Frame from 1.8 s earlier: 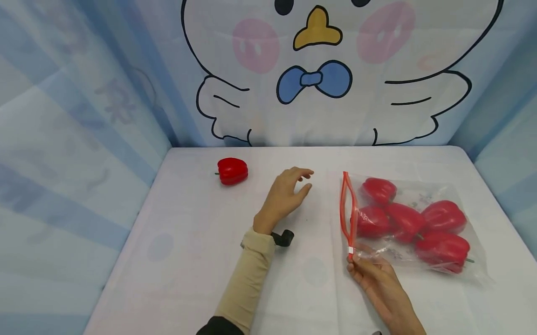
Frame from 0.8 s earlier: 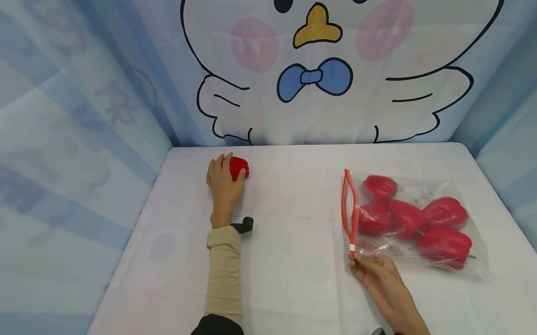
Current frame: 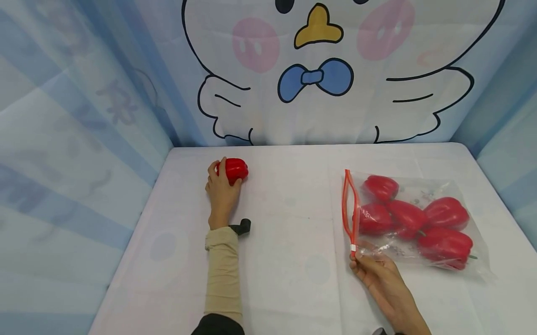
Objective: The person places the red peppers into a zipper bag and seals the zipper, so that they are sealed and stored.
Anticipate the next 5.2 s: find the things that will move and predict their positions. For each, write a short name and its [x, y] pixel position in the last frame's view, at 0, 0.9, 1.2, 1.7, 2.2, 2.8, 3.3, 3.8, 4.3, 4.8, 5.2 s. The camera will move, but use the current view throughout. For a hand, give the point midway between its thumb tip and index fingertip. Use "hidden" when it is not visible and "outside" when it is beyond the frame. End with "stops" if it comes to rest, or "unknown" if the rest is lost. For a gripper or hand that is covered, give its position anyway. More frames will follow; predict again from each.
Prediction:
red bell pepper: [234, 170] [256, 172] [267, 171] [291, 175] [322, 187] [342, 195] [353, 195] [360, 193] [368, 200] [372, 202] [372, 202]
clear zipper bag of red peppers: [411, 221] [412, 221] [411, 221] [412, 222] [411, 221] [412, 221] [412, 221] [417, 224] [420, 227] [422, 232] [422, 233]
left hand: [235, 169] [253, 171] [264, 171] [287, 174] [317, 185] [337, 191] [345, 192] [352, 192] [358, 199] [360, 201] [354, 195]

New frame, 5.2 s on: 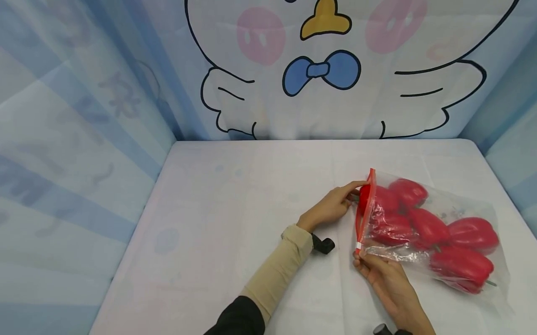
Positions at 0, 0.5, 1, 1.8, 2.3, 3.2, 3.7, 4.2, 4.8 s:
red bell pepper: [378, 199] [376, 198] [373, 198] [362, 202] [349, 208] [328, 215] [327, 219] [329, 219] [329, 215]
clear zipper bag of red peppers: [429, 232] [429, 232] [426, 233] [416, 237] [406, 240] [381, 213] stops
left hand: [359, 191] [361, 180] [366, 179] [354, 186] [344, 192] [316, 202] [313, 205] [317, 213] [332, 214]
right hand: [360, 245] [362, 246] [360, 248] [352, 258] [347, 269] [361, 267] stops

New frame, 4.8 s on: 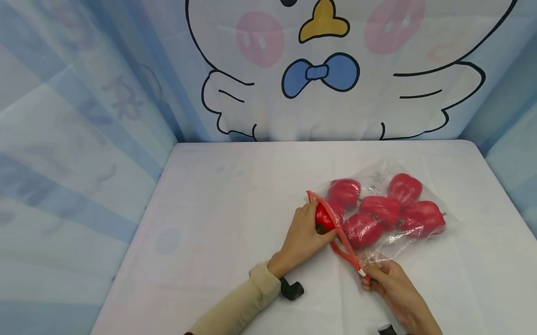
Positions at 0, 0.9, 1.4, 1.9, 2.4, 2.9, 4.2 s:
red bell pepper: [328, 216] [341, 213] [343, 212] [353, 207] [344, 207] [347, 203] [364, 199]
clear zipper bag of red peppers: [380, 212] [391, 218] [392, 217] [394, 218] stops
left hand: [331, 215] [340, 197] [344, 199] [349, 194] [341, 201] [343, 202] [339, 205]

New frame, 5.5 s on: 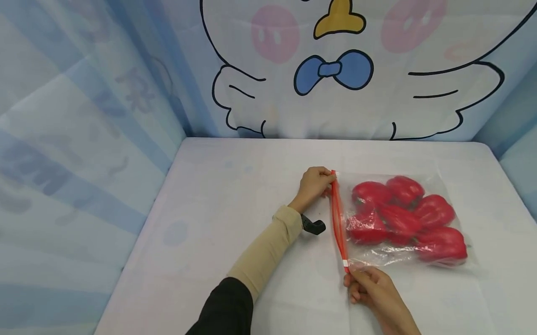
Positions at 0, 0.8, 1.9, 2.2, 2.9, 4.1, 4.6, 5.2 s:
left hand: [336, 178] [336, 236] [349, 259] [350, 256] [346, 254] [349, 252] [349, 232] [339, 210]

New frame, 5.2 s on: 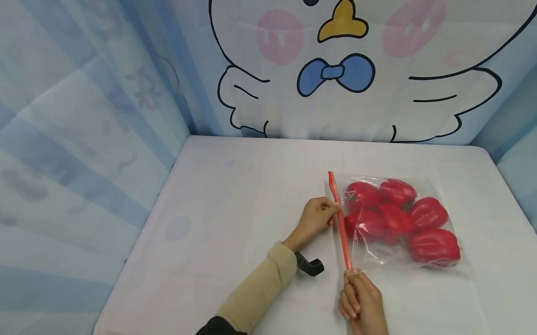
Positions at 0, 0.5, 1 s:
left hand: [339, 209] [324, 185] unknown

